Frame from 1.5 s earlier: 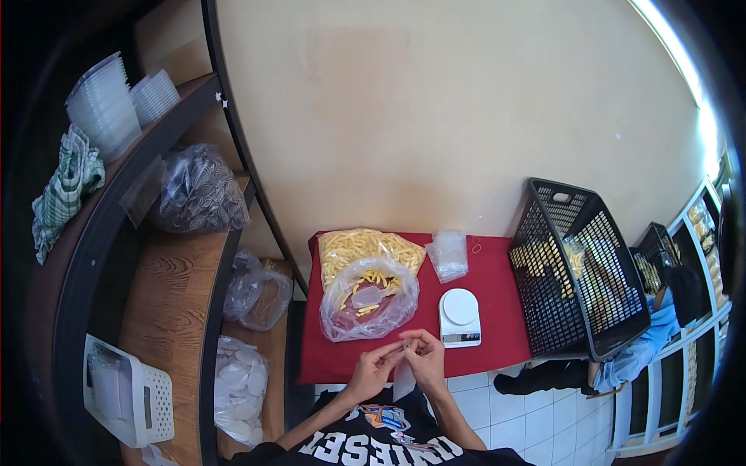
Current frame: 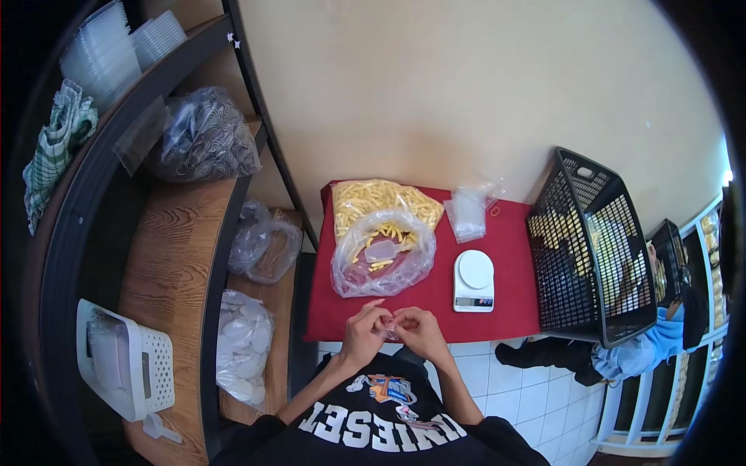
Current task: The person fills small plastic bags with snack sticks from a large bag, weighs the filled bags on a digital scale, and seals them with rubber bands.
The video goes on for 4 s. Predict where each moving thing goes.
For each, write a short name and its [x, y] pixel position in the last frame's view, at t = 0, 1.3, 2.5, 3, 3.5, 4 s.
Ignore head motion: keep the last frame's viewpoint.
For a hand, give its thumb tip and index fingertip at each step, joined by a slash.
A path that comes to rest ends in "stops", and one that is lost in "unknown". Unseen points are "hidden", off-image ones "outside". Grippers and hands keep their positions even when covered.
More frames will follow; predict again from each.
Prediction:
small clear plastic bag: [393, 332] [366, 320] [358, 284] [383, 282] [408, 280] [432, 277]
left hand: [388, 326]/[390, 313] [379, 332]/[359, 300] [367, 286]/[363, 272] [358, 220]/[349, 212] [360, 228]/[361, 224] [443, 271]/[431, 252]
right hand: [393, 325]/[393, 321] [396, 258]/[397, 249] [402, 258]/[404, 253] [409, 229]/[423, 217] [429, 230]/[425, 218] [422, 297]/[428, 267]

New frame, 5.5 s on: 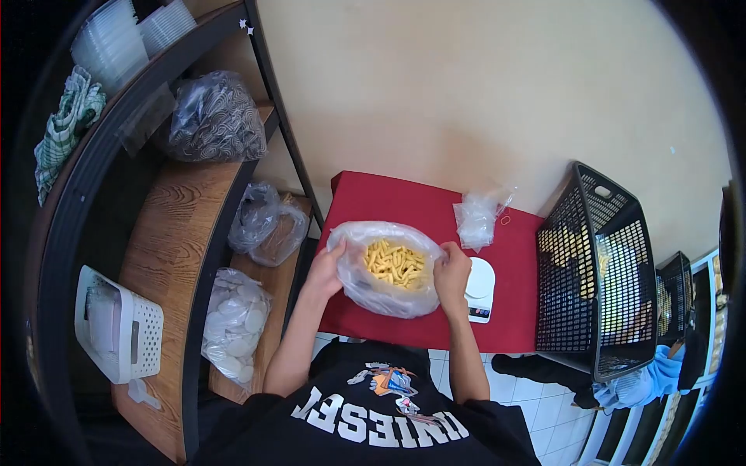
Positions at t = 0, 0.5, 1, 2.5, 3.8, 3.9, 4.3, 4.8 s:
large clear bag of yellow snack sticks: [389, 268] [395, 261] [384, 265] [379, 269] [387, 247] [387, 247] [386, 252] [402, 218]
clear plastic scoop: [367, 242] [367, 242] [367, 242] [367, 242] [367, 242] [367, 242] [392, 218] [418, 193]
left hand: [345, 239]/[354, 238] [382, 257]/[376, 215] [386, 223]/[385, 231] [328, 260]/[344, 252] [364, 250]/[369, 219] [361, 250]/[367, 220] [372, 270]/[383, 227] [396, 223]/[397, 182]
right hand: [443, 256]/[448, 242] [436, 242]/[427, 240] [431, 257]/[436, 245] [421, 285]/[412, 277] [401, 258]/[408, 223] [405, 254]/[409, 224] [412, 242]/[410, 236] [419, 224]/[419, 222]

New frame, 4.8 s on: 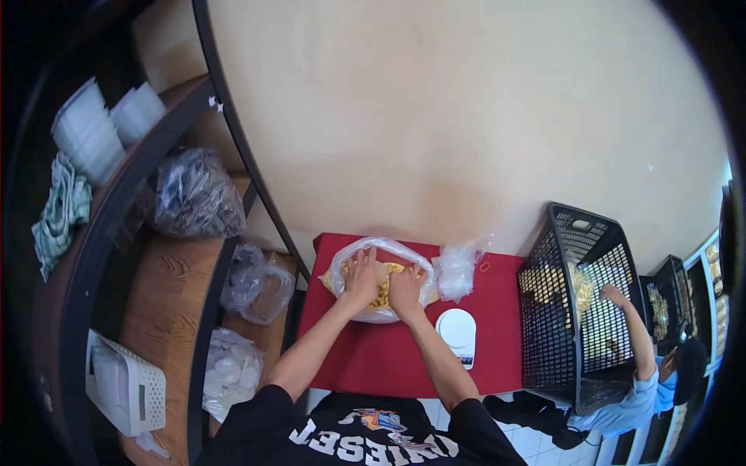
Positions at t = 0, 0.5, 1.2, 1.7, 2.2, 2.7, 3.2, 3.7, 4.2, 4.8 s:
small clear plastic bag: [456, 268] [456, 268] [456, 268] [456, 268] [456, 268] [461, 266] [398, 338] [354, 344] [353, 340] [346, 325]
clear plastic scoop: [384, 274] [399, 263] [412, 268] [470, 315] [474, 300] [475, 300] [431, 335] [423, 305] [417, 280] [412, 278]
left hand: [373, 287]/[372, 248] [382, 303]/[381, 272] [412, 317]/[407, 303] [391, 340]/[388, 325] [340, 354]/[339, 349] [370, 358]/[368, 352] [405, 334]/[408, 321] [356, 345]/[349, 341] [371, 351]/[365, 325] [371, 337]/[347, 311]
right hand: [396, 285]/[396, 282] [408, 271]/[413, 272] [431, 261]/[424, 258] [459, 280]/[471, 289] [462, 268]/[468, 273] [468, 267]/[471, 270] [417, 324]/[417, 325] [432, 311]/[431, 299] [433, 275]/[426, 278] [431, 266]/[425, 275]

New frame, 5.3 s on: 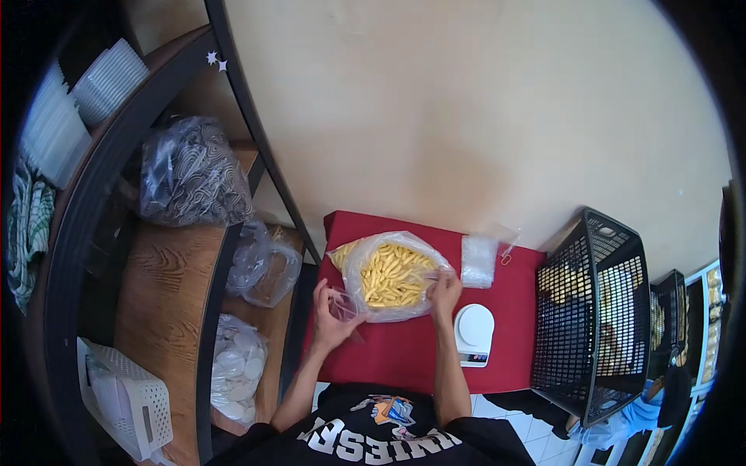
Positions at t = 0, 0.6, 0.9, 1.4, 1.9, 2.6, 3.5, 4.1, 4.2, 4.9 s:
small clear plastic bag: [345, 311] [365, 313] [345, 305] [413, 305] [428, 300] [379, 289] [394, 287] [400, 300] [402, 313] [388, 345]
clear plastic scoop: [421, 276] [397, 276] [401, 272] [433, 279] [439, 281] [411, 269] [415, 268] [418, 268] [432, 265] [428, 273]
left hand: [364, 310]/[340, 290] [386, 320]/[369, 281] [369, 320]/[342, 288] [429, 315]/[406, 283] [446, 305]/[425, 280] [399, 296]/[379, 283] [415, 293]/[397, 282] [410, 312]/[395, 297] [418, 327]/[402, 309] [408, 342]/[389, 332]
right hand: [437, 266]/[430, 271] [416, 265]/[410, 272] [434, 263]/[427, 272] [472, 254]/[464, 267] [449, 265]/[446, 274] [442, 256]/[436, 260] [426, 251]/[426, 244] [428, 264]/[427, 261] [451, 254]/[447, 259] [453, 255]/[449, 261]

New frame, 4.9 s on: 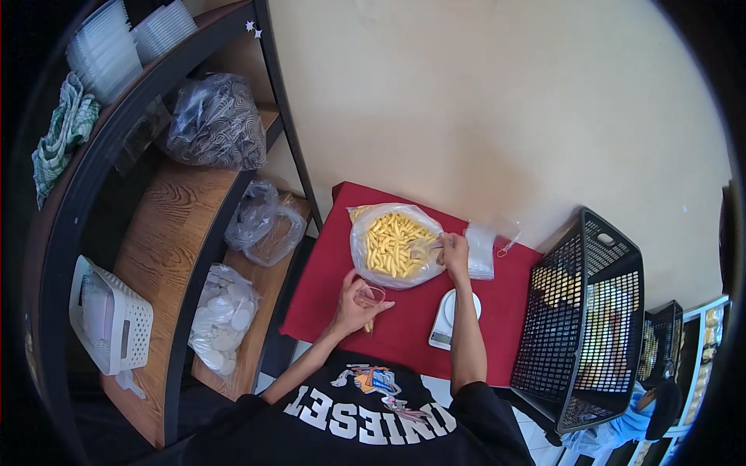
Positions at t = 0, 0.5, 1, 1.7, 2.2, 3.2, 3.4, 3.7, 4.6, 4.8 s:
small clear plastic bag: [369, 305] [373, 290] [380, 293] [390, 267] [415, 265] [368, 290] [371, 304] [415, 346] [468, 303] [468, 303]
clear plastic scoop: [422, 249] [424, 242] [408, 251] [424, 233] [419, 253] [390, 244] [385, 242] [376, 239] stops
left hand: [390, 306]/[373, 294] [384, 281]/[375, 275] [397, 306]/[380, 287] [411, 283]/[387, 258] [427, 272]/[416, 250] [354, 265]/[396, 239] [364, 285]/[410, 263] [414, 346]/[445, 337] [385, 316]/[387, 312] unknown
right hand: [447, 234]/[443, 240] [428, 232]/[423, 240] [424, 237]/[419, 246] [460, 224]/[453, 233] [425, 240]/[428, 243] [439, 231]/[438, 224] [425, 270]/[429, 252] [438, 334]/[437, 334] [508, 321]/[508, 318] [505, 317]/[501, 315]

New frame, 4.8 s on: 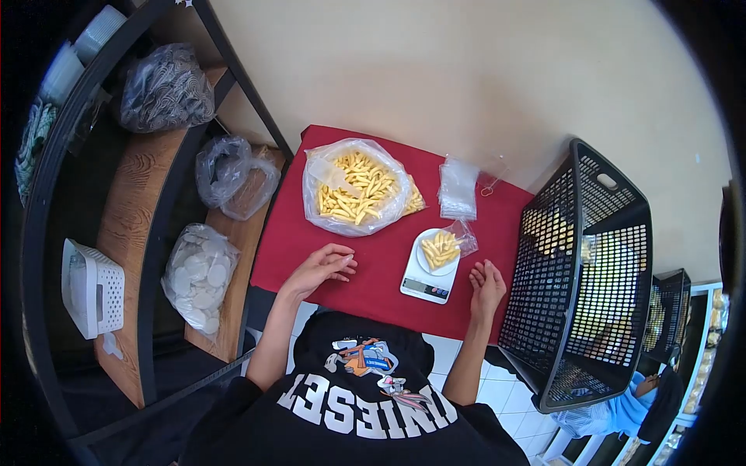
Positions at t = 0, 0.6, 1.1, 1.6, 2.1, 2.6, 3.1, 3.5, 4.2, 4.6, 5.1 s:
small clear plastic bag: [445, 246] [351, 249] [332, 269] [337, 262] [336, 267] [335, 259] [338, 266] [334, 289] [379, 285] [368, 285] [345, 286]
right hand: [488, 263]/[484, 261] [361, 264]/[362, 258] [369, 219]/[363, 209] [329, 255]/[328, 238] [361, 223]/[355, 214] [332, 243]/[336, 236] [344, 263]/[342, 249] [352, 271]/[350, 266] [394, 275]/[394, 271] [381, 277]/[380, 273] [351, 278]/[353, 270]

